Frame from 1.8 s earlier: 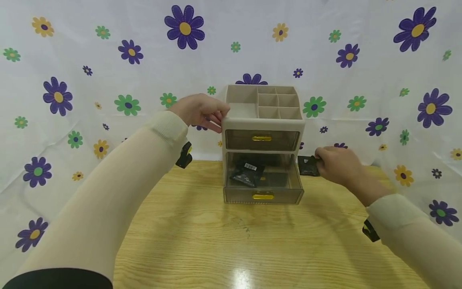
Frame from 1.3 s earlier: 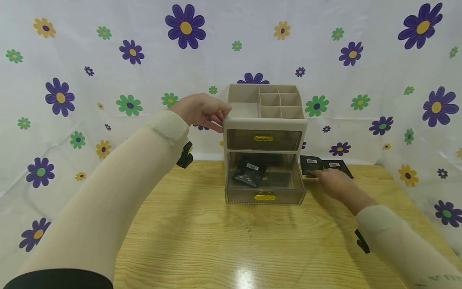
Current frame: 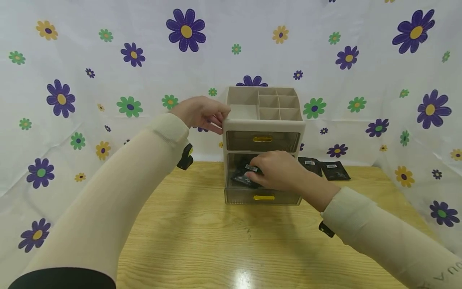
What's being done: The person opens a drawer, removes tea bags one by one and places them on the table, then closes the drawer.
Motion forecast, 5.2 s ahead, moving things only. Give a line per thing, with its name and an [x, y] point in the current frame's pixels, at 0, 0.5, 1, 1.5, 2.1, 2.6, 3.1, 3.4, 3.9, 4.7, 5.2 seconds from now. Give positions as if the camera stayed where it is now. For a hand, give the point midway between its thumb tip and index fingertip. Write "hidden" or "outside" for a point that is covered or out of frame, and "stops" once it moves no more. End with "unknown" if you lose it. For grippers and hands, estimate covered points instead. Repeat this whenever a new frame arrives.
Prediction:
translucent drawer with gold handle: [263, 191] [263, 191] [263, 191] [263, 191] [263, 191] [263, 191] [263, 191] [263, 191] [263, 191] [261, 187] [259, 173]
black tea bag with barcode: [247, 175] [241, 173] [241, 170] [251, 160] [301, 162] [326, 169] [340, 179] [339, 187] stops
right hand: [242, 171] [229, 172] [233, 170] [241, 161] [285, 158] [314, 167] [325, 184] [322, 185] [291, 171] [248, 191] [244, 176]

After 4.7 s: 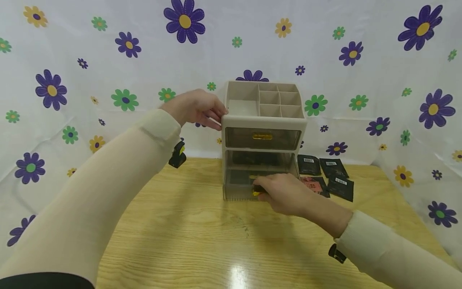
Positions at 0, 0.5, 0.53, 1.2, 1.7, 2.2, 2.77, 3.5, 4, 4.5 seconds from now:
translucent drawer with gold handle: [261, 185] [259, 171] [258, 171] [259, 163] [260, 159] stops
left hand: [221, 114] [220, 114] [220, 115] [220, 114] [221, 115] [219, 115] [215, 119] [242, 178] [247, 174] [247, 180]
right hand: [247, 190] [244, 174] [243, 173] [249, 159] [257, 148] [288, 108] [291, 109] [293, 117] stops

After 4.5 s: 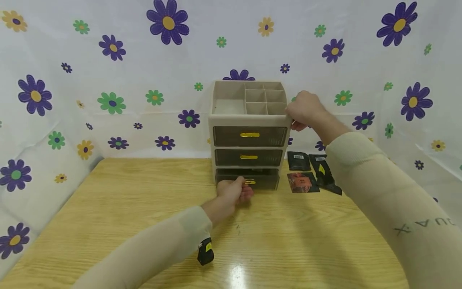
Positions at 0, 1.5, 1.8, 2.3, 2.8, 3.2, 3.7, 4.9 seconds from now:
translucent drawer with gold handle: [248, 180] [247, 200] stops
black tea bag with barcode: hidden [240, 187] [241, 186] [243, 188] [243, 191] [238, 185] [209, 176] [190, 163]
left hand: [237, 179] [233, 185] [233, 184] [234, 186] [235, 181] [228, 175] [196, 167] [177, 157]

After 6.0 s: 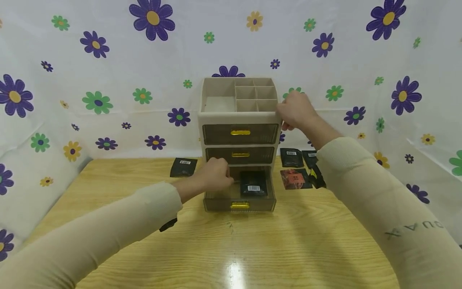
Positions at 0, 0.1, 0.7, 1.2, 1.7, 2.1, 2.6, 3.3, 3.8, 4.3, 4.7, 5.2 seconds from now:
translucent drawer with gold handle: [240, 198] [240, 198] [240, 198] [240, 198] [240, 198] [240, 198] [240, 198] [240, 198] [240, 198] [239, 196] [239, 194] [240, 181]
black tea bag with barcode: [253, 184] [253, 184] [256, 186] [253, 185] [235, 181] [183, 172] [181, 186] stops
left hand: [218, 178] [225, 179] [241, 182] [239, 179] [218, 177] [174, 173] [171, 186] [164, 177] [198, 182] unknown

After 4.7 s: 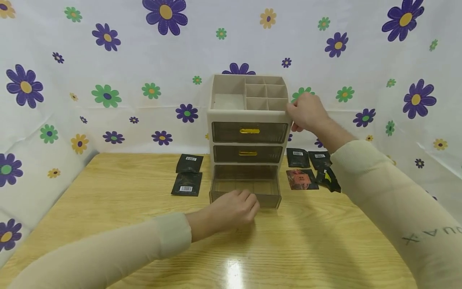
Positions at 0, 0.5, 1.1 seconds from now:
translucent drawer with gold handle: [245, 193] [247, 180] [246, 172]
left hand: [244, 197] [246, 182] [238, 174]

